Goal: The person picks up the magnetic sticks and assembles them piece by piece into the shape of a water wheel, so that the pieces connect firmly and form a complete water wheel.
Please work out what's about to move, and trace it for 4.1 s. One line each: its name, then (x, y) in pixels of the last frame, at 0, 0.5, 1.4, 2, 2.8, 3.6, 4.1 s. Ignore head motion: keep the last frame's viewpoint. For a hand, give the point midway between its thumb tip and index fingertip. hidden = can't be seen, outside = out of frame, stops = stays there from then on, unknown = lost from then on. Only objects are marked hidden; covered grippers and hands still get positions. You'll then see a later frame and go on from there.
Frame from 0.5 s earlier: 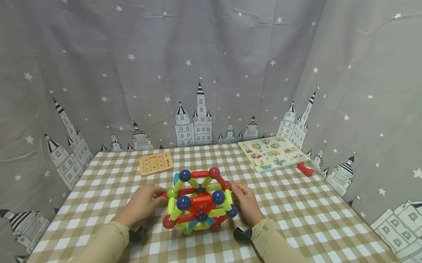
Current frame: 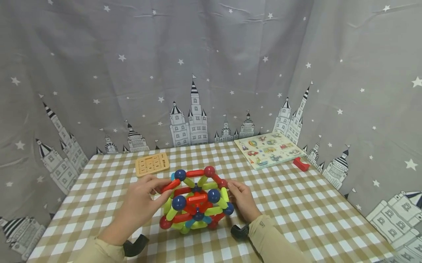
red magnetic stick: (171, 186) (174, 183) (180, 187) stops
light blue magnetic stick: (173, 176) (173, 176) (173, 176) (166, 174) (157, 171) (203, 179) (213, 184)

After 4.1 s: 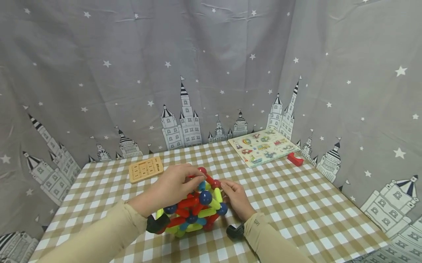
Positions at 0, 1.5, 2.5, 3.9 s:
left hand: (197, 182) (164, 209) (160, 214) (152, 214)
right hand: (210, 182) (210, 192) (220, 183) (209, 194)

